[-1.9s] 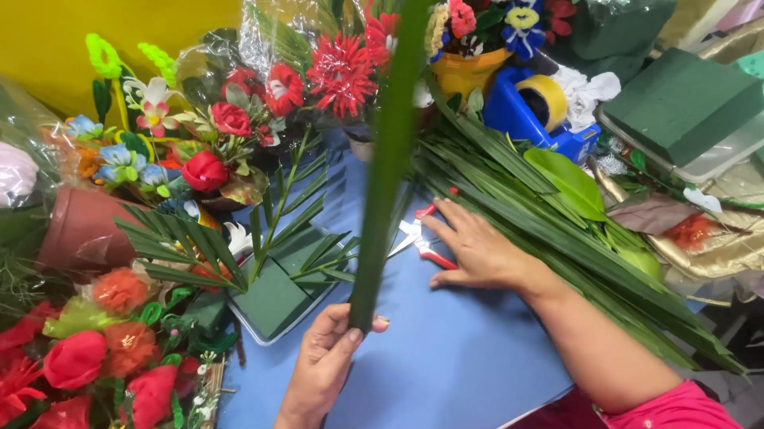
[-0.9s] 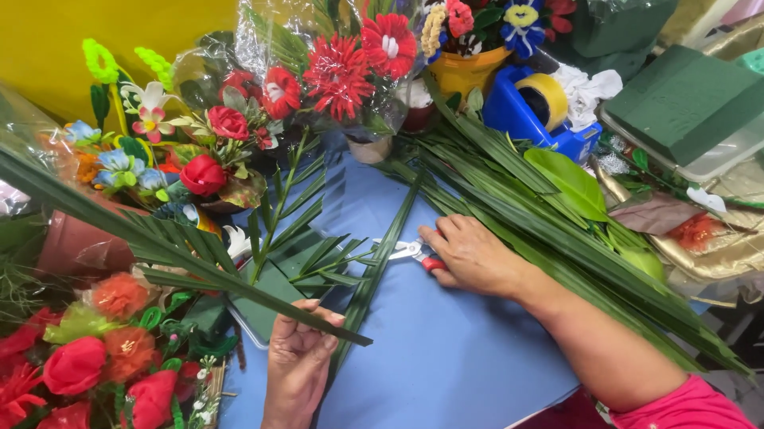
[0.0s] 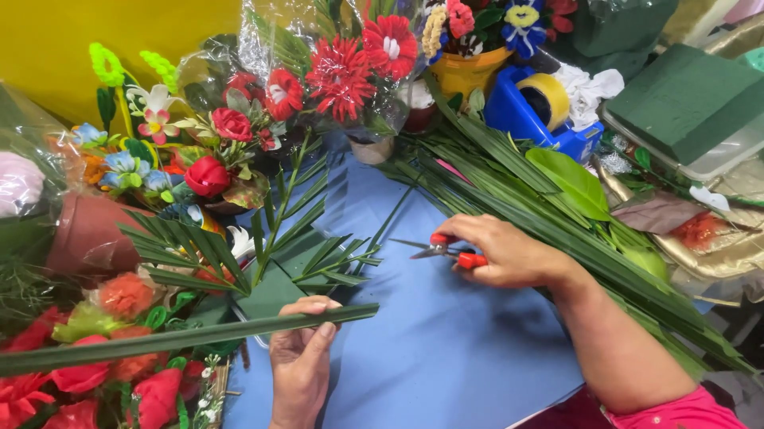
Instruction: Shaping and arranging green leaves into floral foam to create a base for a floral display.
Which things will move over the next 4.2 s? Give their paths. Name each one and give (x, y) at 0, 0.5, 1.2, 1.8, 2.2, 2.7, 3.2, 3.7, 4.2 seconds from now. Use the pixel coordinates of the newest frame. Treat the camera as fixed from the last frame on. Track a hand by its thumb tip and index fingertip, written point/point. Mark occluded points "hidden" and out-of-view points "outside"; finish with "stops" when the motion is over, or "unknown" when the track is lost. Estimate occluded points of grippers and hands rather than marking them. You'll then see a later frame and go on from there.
broad dark green palm leaf: (179, 340) (181, 349) (182, 342) (204, 324) (209, 319) (205, 320) (207, 315) (209, 311) (212, 311)
red-handled pruning shears: (444, 250) (432, 293) (430, 289) (432, 285) (426, 286) (422, 289) (420, 287) (418, 290) (415, 292)
left hand: (332, 327)/(321, 312) (328, 324)/(316, 311) (334, 305)/(324, 287) (356, 283)/(341, 266) (358, 286)/(341, 268) (353, 286)/(335, 268) (340, 282)/(333, 265) (348, 282)/(332, 258) (350, 282)/(333, 260)
right hand: (463, 269)/(436, 243) (456, 305)/(436, 287) (436, 312)/(423, 292) (432, 313)/(426, 292) (427, 315)/(430, 297) (425, 313)/(441, 300) (426, 310)/(438, 297) (422, 311)/(438, 302) (421, 316)/(436, 303)

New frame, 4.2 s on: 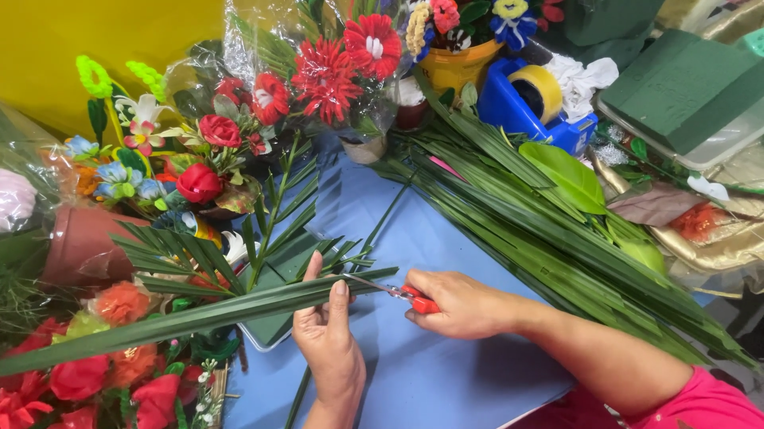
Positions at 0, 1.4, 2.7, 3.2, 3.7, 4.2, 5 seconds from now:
broad dark green palm leaf: (201, 318) (278, 278) (317, 247) (327, 238) (343, 221) stops
red-handled pruning shears: (401, 294) (411, 273) (412, 291) (408, 289) (403, 279) stops
left hand: (338, 286)/(322, 263) (392, 300)/(380, 264) (377, 305)/(385, 294) (370, 294)/(394, 302) (384, 298)/(388, 286) (383, 299)/(387, 287) (374, 291)/(385, 287)
right hand: (413, 316)/(428, 303) (409, 305)/(413, 297) (416, 321)/(417, 306) (411, 314)/(410, 302) (404, 304)/(401, 294) (403, 306)/(403, 297) (402, 303)/(409, 299)

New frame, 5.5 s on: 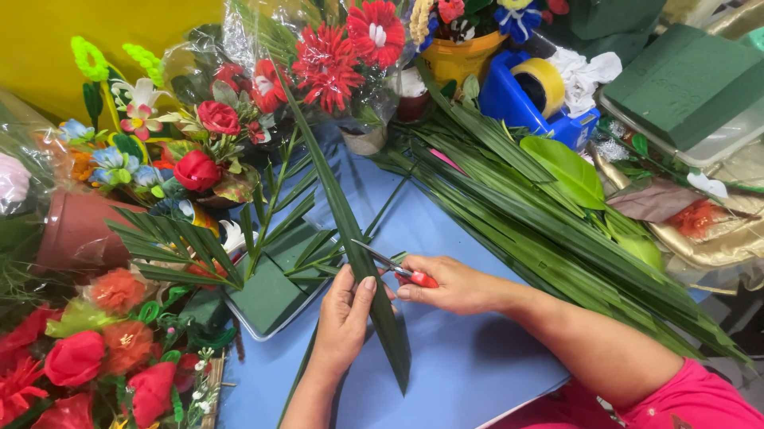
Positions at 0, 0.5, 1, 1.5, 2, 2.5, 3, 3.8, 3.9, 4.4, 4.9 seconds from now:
broad dark green palm leaf: (340, 211) (341, 213) (355, 258) (368, 283) (376, 293) (379, 321) (364, 331) (378, 350) (396, 355) (405, 375) (383, 367)
red-handled pruning shears: (400, 271) (398, 272) (396, 275) (395, 275) (395, 273) (397, 262) (417, 234) (427, 225) (429, 221) (432, 215) (432, 232)
tapered palm leaf tip: hidden hidden hidden hidden hidden hidden (450, 344) (450, 344) (450, 344) (422, 268) (411, 253)
left hand: (372, 280)/(382, 275) (368, 279)/(384, 278) (360, 276)/(369, 282) (362, 275)/(366, 296) (368, 278)/(376, 295) (366, 277)/(375, 292) (344, 275)/(358, 289) (380, 305)/(388, 317) (405, 314)/(415, 325) (433, 329)/(436, 318) (413, 311)/(401, 317)
right hand: (399, 293)/(409, 290) (398, 296)/(408, 291) (392, 295)/(414, 293) (392, 296)/(408, 293) (391, 295)/(408, 296) (389, 285)/(402, 287) (418, 262)/(429, 231) (427, 255)/(441, 213) (427, 250)/(443, 210) (429, 246)/(448, 207) (433, 259)/(448, 219)

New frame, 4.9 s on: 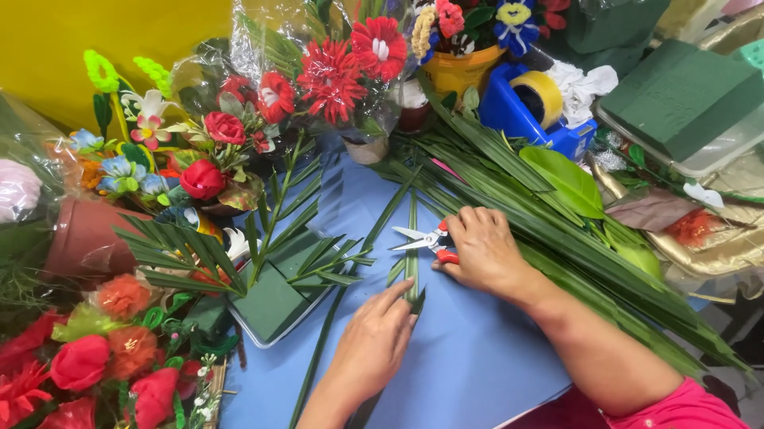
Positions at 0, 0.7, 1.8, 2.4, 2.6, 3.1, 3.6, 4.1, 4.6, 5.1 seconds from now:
broad dark green palm leaf: (384, 375) (346, 331) (372, 326) (395, 316) (388, 332) (373, 312) (352, 348) (331, 349) (343, 346) (350, 338)
red-handled pruning shears: (432, 241) (426, 248) (449, 230) (442, 233) (426, 253) (435, 239) (430, 248) stops
long narrow palm leaf: (344, 286) (361, 254) (398, 244) (388, 236) (388, 236) (388, 236) (388, 236) (391, 214) (414, 204) (423, 195)
left hand: (413, 319)/(401, 325) (342, 336)/(336, 341) (379, 283)/(384, 286) (407, 291)/(410, 278) (416, 298)/(415, 291) (376, 315)/(373, 319) (419, 324)/(392, 293) (370, 320)/(375, 285) (387, 318)/(392, 283) (394, 320)/(396, 290)
right hand: (434, 268)/(448, 228) (422, 281)/(439, 229) (444, 261)/(467, 220) (437, 264)/(458, 221) (429, 278)/(442, 241) (427, 271)/(451, 229) (424, 280)/(444, 234) (429, 274)/(447, 229) stops

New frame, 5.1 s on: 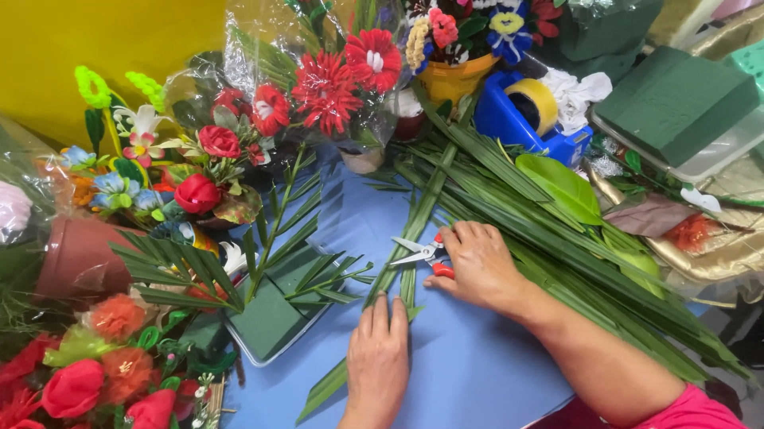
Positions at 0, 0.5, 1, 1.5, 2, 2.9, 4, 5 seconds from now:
broad dark green palm leaf: (353, 362) (354, 365) (336, 379) stops
red-handled pruning shears: (430, 253) (430, 252) (434, 242) (439, 232) (427, 252) (440, 232) (422, 250) (445, 265)
tapered palm leaf tip: (408, 280) (408, 280) (407, 267) (419, 286) (416, 282) (421, 290) (406, 289) (411, 240)
long narrow palm leaf: (424, 212) (429, 207) (434, 206) (437, 239) (429, 218) (431, 203) (432, 196) (423, 193)
left hand: (395, 332)/(396, 301) (426, 326)/(388, 294) (377, 335)/(384, 294) (388, 323)/(392, 309) (390, 330)/(399, 308) (401, 330)/(408, 311) (376, 334)/(381, 305) (374, 335)/(374, 299)
right hand: (424, 286)/(441, 236) (427, 285)/(444, 234) (427, 278)/(446, 222) (433, 267)/(452, 217) (424, 289)/(432, 237) (431, 274)/(447, 198) (416, 285)/(433, 227) (447, 298)/(453, 249)

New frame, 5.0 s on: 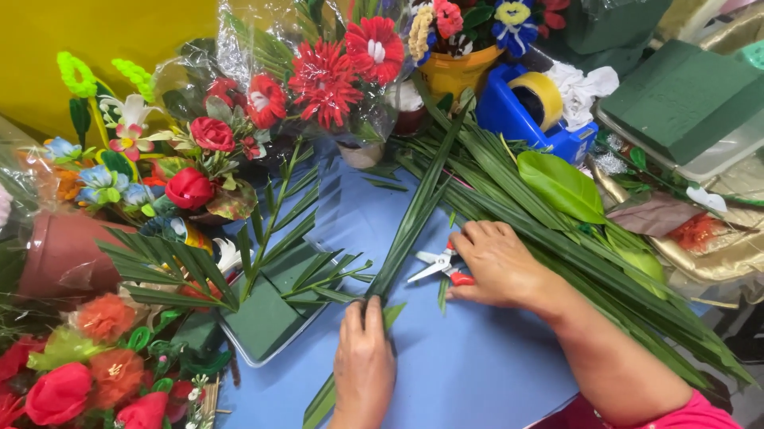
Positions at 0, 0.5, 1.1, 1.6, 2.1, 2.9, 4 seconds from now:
broad dark green palm leaf: (340, 375) (340, 375) (346, 380) (363, 375) (432, 284) (447, 265) (431, 306)
red-handled pruning shears: (446, 263) (432, 275) (443, 244) (455, 247) stops
tapered palm leaf tip: (413, 238) (405, 233) (384, 236) stops
left hand: (373, 334)/(373, 298) (375, 326)/(376, 287) (398, 335)/(394, 294) (409, 326)/(397, 294) (372, 331)/(378, 307) (372, 328)/(373, 305) (249, 318)/(207, 311)
right hand: (448, 297)/(455, 247) (417, 303)/(439, 250) (425, 261)/(435, 240) (416, 317)/(418, 317) (465, 208)/(465, 207) (448, 234)/(443, 238) (398, 267)/(404, 278)

